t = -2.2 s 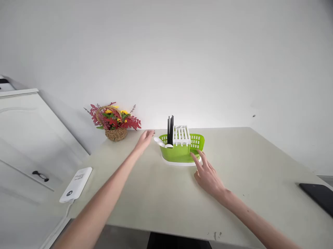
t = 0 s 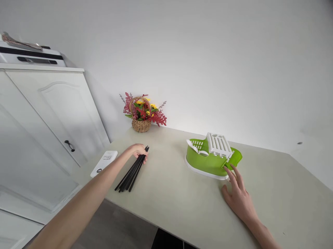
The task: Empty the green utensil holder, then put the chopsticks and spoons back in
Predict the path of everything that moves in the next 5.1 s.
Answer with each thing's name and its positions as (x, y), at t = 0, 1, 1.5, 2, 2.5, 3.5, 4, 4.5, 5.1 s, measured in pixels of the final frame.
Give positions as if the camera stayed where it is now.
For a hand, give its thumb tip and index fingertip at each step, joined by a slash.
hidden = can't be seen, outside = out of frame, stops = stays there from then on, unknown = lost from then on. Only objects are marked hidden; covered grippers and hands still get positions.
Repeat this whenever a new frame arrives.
bunch of black chopsticks: (133, 171) (161, 166) stops
bunch of white spoons: (197, 149) (197, 149) (197, 149) (201, 150) (205, 149) (203, 151) (205, 144) (200, 126) (179, 143)
left hand: (152, 157)/(148, 157) (161, 142)/(159, 139) (199, 133)/(201, 137) (209, 130)/(207, 140) (215, 141)/(208, 148) (210, 156)/(205, 152) (213, 148)/(206, 145) (199, 109)/(193, 116) (195, 130)/(182, 132)

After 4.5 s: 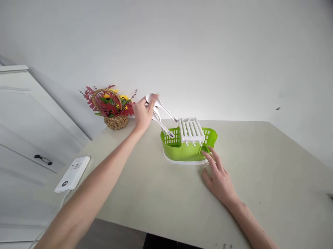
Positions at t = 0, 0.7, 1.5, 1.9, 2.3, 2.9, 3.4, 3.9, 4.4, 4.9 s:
green utensil holder: (188, 147) (188, 147) (188, 147) (188, 147) (188, 147) (188, 147) (189, 146) (154, 131) (137, 130) (135, 131)
bunch of white spoons: (161, 116) (140, 141) (134, 168) stops
left hand: (158, 95)/(156, 105) (158, 121)/(146, 126) (149, 152)/(137, 156) (147, 152)/(139, 159) (145, 151)/(143, 153) (138, 130)/(142, 134) (211, 145)/(207, 128) (155, 122)/(157, 114) (145, 123)/(144, 116) (204, 177)/(201, 164)
right hand: (208, 169)/(202, 152) (207, 170)/(202, 153) (206, 170)/(202, 154) (206, 171)/(202, 155) (206, 172)/(202, 156) (206, 172)/(202, 155) (208, 172)/(201, 154) (207, 172)/(204, 153) (205, 173)/(201, 163) (207, 171)/(202, 166)

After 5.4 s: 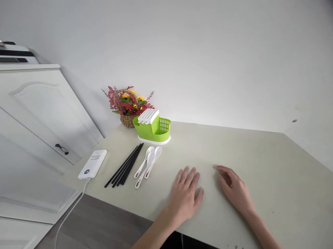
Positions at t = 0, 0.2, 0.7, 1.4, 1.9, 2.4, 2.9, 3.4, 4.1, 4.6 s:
bunch of black chopsticks: (126, 166) (126, 166) (126, 166) (126, 166) (126, 166) (128, 165) (130, 162) (128, 159) (124, 154) (160, 153)
left hand: (203, 192)/(201, 175) (197, 195)/(197, 177) (194, 195)/(195, 177) (193, 193)/(194, 177) (170, 186)/(176, 175) (128, 171)/(119, 161) (127, 170)/(125, 162) (122, 167)/(122, 163) (123, 161)/(122, 164) (172, 156)/(166, 171)
right hand: (220, 176)/(216, 170) (212, 189)/(212, 173) (213, 199)/(213, 179) (213, 199)/(212, 180) (215, 200)/(213, 181) (215, 202)/(214, 183) stops

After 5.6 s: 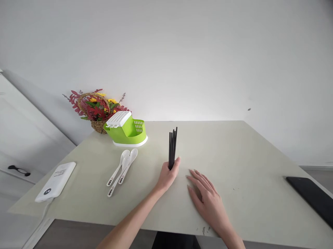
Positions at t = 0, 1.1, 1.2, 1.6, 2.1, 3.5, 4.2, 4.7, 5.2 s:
bunch of black chopsticks: (172, 156) (158, 174) (158, 175) (161, 175) (161, 175) (160, 184) stops
bunch of white spoons: (122, 169) (122, 169) (122, 169) (122, 169) (122, 169) (133, 167) (191, 178) (191, 181) (190, 184)
left hand: (180, 159)/(172, 174) (154, 185)/(156, 179) (153, 189)/(156, 178) (156, 190)/(159, 175) (157, 186)/(158, 175) (132, 173)/(134, 173) (185, 186)/(190, 181) (192, 195)/(192, 178) (126, 127)/(121, 117)
right hand: (191, 189)/(186, 176) (194, 188)/(188, 179) (194, 188)/(188, 179) (193, 188)/(188, 180) (194, 188)/(189, 181) (193, 190)/(188, 182) (199, 185)/(202, 168) (197, 186)/(200, 169) (199, 187)/(203, 169)

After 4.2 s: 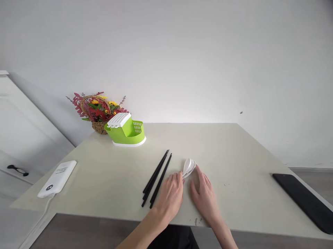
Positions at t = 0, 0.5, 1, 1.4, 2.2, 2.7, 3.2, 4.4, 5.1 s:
green utensil holder: (126, 132) (126, 132) (126, 134) (132, 134) (179, 135) (182, 139) stops
left hand: (180, 182)/(185, 177) (187, 190)/(186, 175) (126, 127)/(122, 118) (136, 130)/(134, 121) (184, 134)/(191, 124) (153, 151)/(154, 149) (154, 176)/(153, 172) (150, 177)/(151, 173) (150, 175)/(151, 172)
right hand: (193, 181)/(196, 165) (191, 182)/(194, 166) (193, 183)/(197, 167) (195, 179)/(201, 166) (197, 178)/(200, 166) (199, 178)/(200, 167) (197, 151)/(197, 139) (198, 156)/(194, 144) (197, 152)/(195, 144)

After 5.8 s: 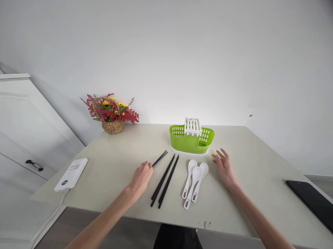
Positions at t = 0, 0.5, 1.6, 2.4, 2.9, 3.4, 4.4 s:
pair of black chopsticks: (155, 164) (158, 148) (151, 146) (172, 119) (179, 126) stops
pair of black chopsticks: (163, 180) (163, 180) (163, 180) (163, 180) (163, 180) (163, 180) (160, 169)
left hand: (151, 176)/(151, 176) (156, 155)/(157, 154) (155, 156)/(158, 156) (157, 160)/(159, 165) (158, 160)/(159, 164) (159, 159)/(160, 164) (156, 174)/(156, 176)
right hand: (217, 156)/(220, 148) (216, 157)/(217, 151) (146, 132)/(153, 138) (177, 98)/(183, 105) (180, 111)/(184, 113) (171, 152)/(173, 158) (191, 197)/(192, 204)

